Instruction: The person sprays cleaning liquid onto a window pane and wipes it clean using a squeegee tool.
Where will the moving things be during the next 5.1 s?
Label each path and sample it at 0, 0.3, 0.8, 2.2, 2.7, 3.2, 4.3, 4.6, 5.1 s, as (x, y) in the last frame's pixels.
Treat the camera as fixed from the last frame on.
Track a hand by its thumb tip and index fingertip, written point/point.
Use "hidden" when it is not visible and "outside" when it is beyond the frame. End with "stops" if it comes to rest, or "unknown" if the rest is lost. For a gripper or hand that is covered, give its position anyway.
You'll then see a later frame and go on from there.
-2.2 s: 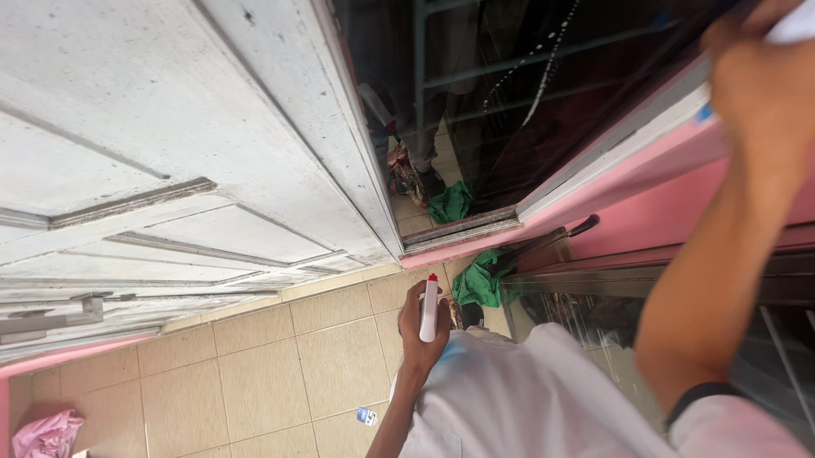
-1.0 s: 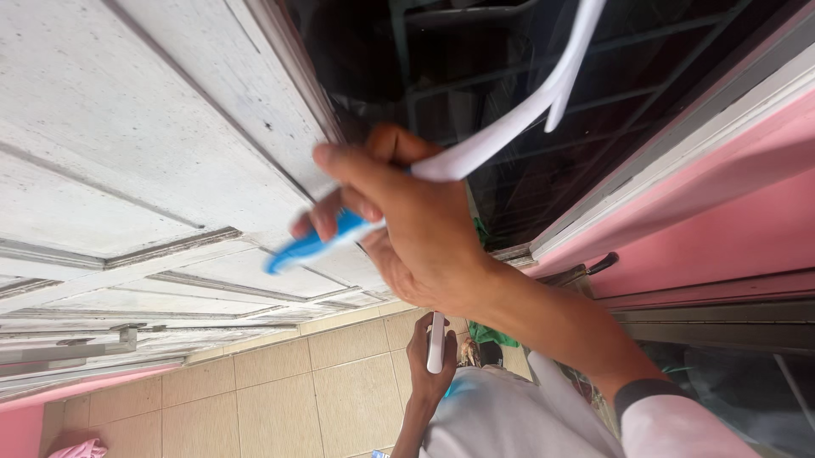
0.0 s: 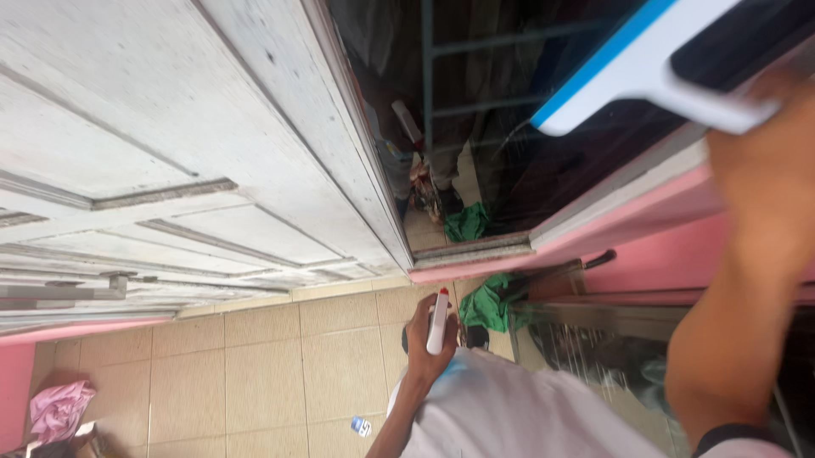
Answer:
white and blue squeegee: (694, 102) (649, 134) (577, 185) outside (559, 67) (632, 146) (547, 183) (744, 22) (654, 113)
spray bottle with white head and red nozzle: (438, 328) (439, 330) (427, 326) (439, 335) (435, 327) (431, 329) (421, 331) (432, 332) (425, 334)
left hand: (452, 315)/(443, 297) (451, 321)/(443, 301) (440, 315)/(429, 296) (449, 335)/(440, 311) (449, 320)/(439, 300) (444, 319)/(434, 299) (432, 320)/(422, 302) (445, 319)/(435, 299) (439, 322)/(429, 304)
right hand: (701, 146)/(716, 134) (743, 114)/(757, 114) (489, 198)/(516, 207) outside/(640, 31) (442, 134)/(488, 177) (561, 172)/(590, 203) (527, 235)/(516, 232) (698, 77)/(655, 73) (621, 156)/(594, 179)

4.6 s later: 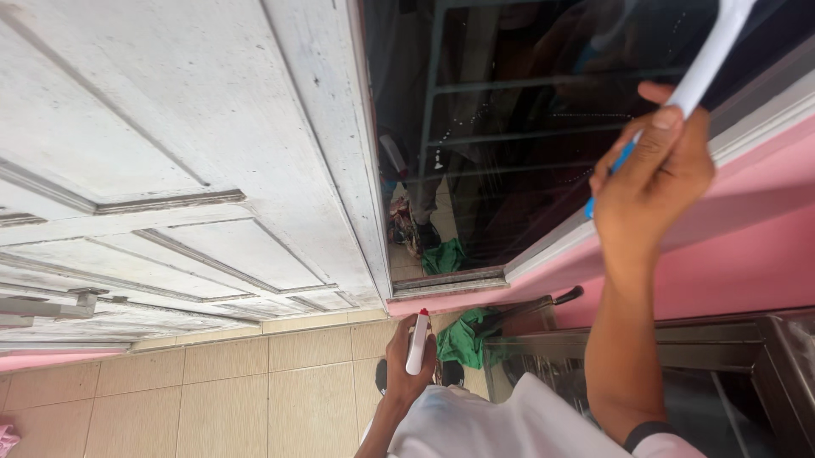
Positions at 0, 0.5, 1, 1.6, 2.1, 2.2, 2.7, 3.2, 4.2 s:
white and blue squeegee: (698, 76) (627, 149) (553, 231) (556, 230) (566, 216) (533, 237) (629, 133) (559, 212) (574, 100)
spray bottle with white head and red nozzle: (418, 349) (411, 351) (410, 357) (408, 361) (412, 359) (410, 356) (407, 356) (399, 360) (400, 349)
left hand: (431, 337)/(422, 316) (426, 339)/(416, 320) (426, 342)/(416, 324) (424, 345)/(414, 328) (429, 347)/(419, 327) (426, 344)/(417, 326) (423, 341)/(413, 324) (412, 346)/(403, 329) (414, 336)/(403, 318)
right hand: (663, 117)/(628, 113) (599, 184)/(575, 205) (545, 247)/(531, 255) (547, 250)/(534, 262) (550, 232)/(538, 243) (522, 254)/(515, 261) (618, 173)/(622, 138) (546, 236)/(560, 210) (547, 152)/(589, 117)

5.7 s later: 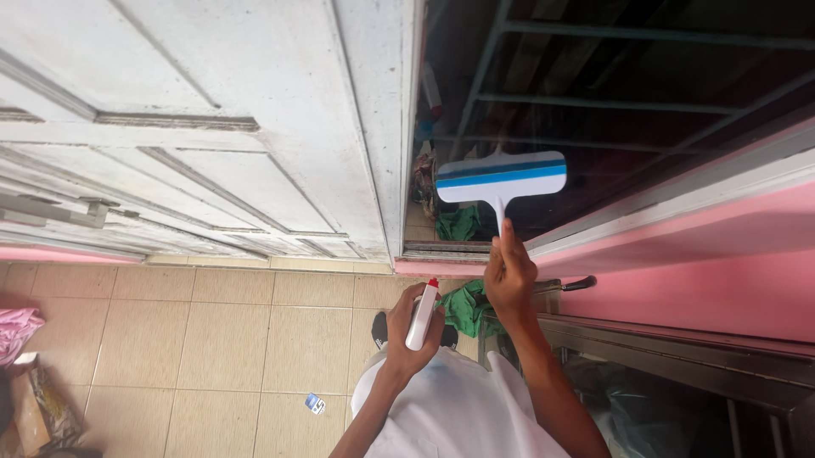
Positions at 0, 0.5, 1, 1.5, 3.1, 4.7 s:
white and blue squeegee: (500, 212) (490, 168) (557, 239) (572, 255) (666, 78) hidden
spray bottle with white head and red nozzle: (422, 321) (418, 326) (498, 261) (567, 233) (401, 267) (406, 319)
left hand: (438, 310)/(432, 289) (436, 316)/(428, 294) (527, 242)/(516, 207) (586, 233)/(598, 197) (419, 265)/(423, 242) (421, 318)/(427, 296)
right hand: (496, 239)/(510, 215) (485, 197)/(500, 174) (546, 267)/(563, 245) (571, 269)/(579, 249) outside/(730, 2) (803, 169)/(802, 172)

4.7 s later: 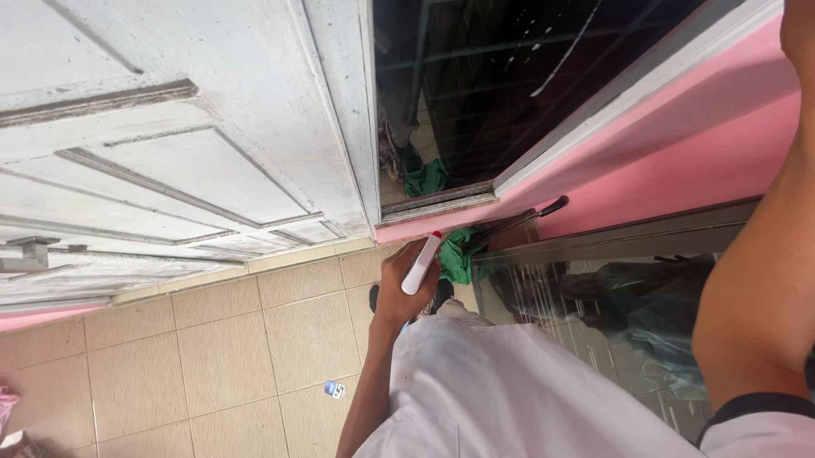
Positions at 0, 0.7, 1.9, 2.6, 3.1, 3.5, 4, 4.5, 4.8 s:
white and blue squeegee: hidden (531, 119) (567, 122) (509, 148) (587, 114) (517, 120) (456, 125) (577, 100) (708, 5)
spray bottle with white head and red nozzle: (420, 268) (386, 278) (416, 276) (405, 285) (404, 282) (415, 279) (411, 275) (419, 273) (418, 271)
left hand: (435, 264)/(435, 241) (399, 276)/(398, 254) (428, 274)/(430, 252) (417, 282)/(417, 260) (417, 279)/(416, 257) (426, 279)/(425, 253) (422, 273)/(423, 251) (429, 271)/(431, 250) (430, 269)/(432, 246)
right hand: (773, 11)/(773, 14) (525, 93)/(531, 105) (587, 130)/(588, 129) (488, 133)/(503, 149) (628, 77)/(607, 129) outside/(693, 26) (419, 160)/(435, 175) (594, 112)/(593, 95) (670, 39)/(680, 17)

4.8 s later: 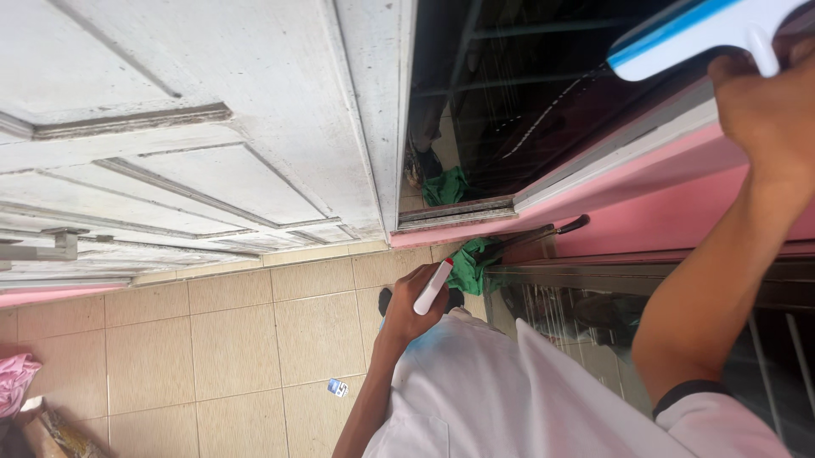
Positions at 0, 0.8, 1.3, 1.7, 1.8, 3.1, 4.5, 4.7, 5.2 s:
white and blue squeegee: (758, 45) (521, 153) (649, 73) (516, 135) (511, 155) (563, 128) (599, 131) (654, 102) (577, 162)
spray bottle with white head and red nozzle: (430, 291) (420, 286) (437, 287) (435, 288) (436, 291) (444, 291) (486, 257) (480, 262) (432, 276)
left hand: (443, 290)/(447, 267) (431, 288)/(434, 265) (448, 289)/(450, 260) (446, 288)/(448, 264) (447, 290)/(449, 266) (455, 290)/(459, 268) (512, 244)/(497, 220) (507, 247)/(493, 229) (450, 257)/(441, 240)
right hand: (713, 76)/(726, 54) (544, 131)/(550, 161) (651, 19)/(682, 71) (479, 160)/(504, 174) (496, 168)/(515, 170) (563, 107)/(583, 144) (521, 193)/(525, 179) (588, 171)/(587, 152) (552, 182)/(513, 190)

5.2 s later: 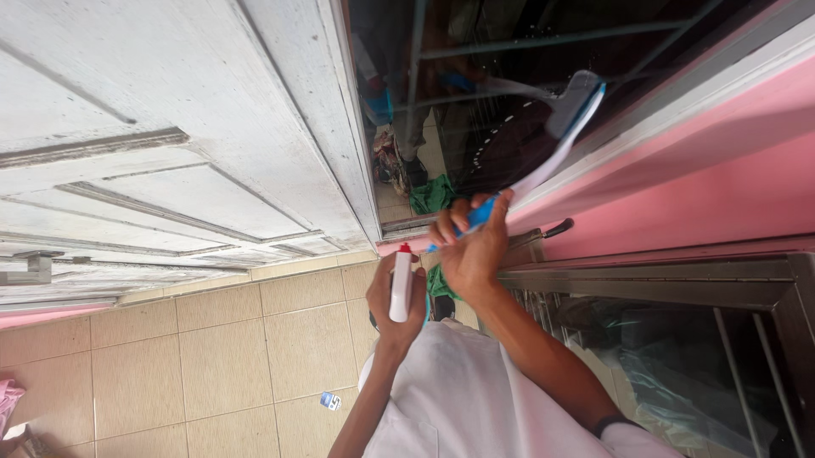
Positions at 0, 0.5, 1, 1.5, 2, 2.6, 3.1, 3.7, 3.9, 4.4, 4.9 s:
white and blue squeegee: (535, 176) (530, 112) (459, 173) (532, 185) (750, 95) (476, 168) (480, 139) (605, 140) (694, 96) (482, 190) (466, 137)
spray bottle with white head and red nozzle: (401, 290) (399, 305) (405, 300) (404, 303) (399, 303) (387, 307) (392, 305) (395, 301) (391, 301) (381, 304) (382, 303)
left hand: (419, 271)/(408, 255) (419, 286)/(406, 262) (421, 285)/(415, 270) (417, 291)/(410, 271) (413, 291)/(405, 271) (401, 291)/(392, 275) (406, 290)/(398, 275) (407, 286)/(398, 269) (404, 286)/(396, 269) (394, 289)/(385, 273) (394, 288)/(386, 274)
right hand: (512, 195)/(475, 204) (512, 95)/(470, 143) (454, 209)/(469, 202) (574, 193)/(583, 184) (705, 119)/(711, 99) (440, 152)/(443, 144) (410, 191)/(404, 204) (633, 160)/(659, 148) (685, 134)/(708, 156) (425, 182)/(441, 205) (376, 198)/(398, 225)

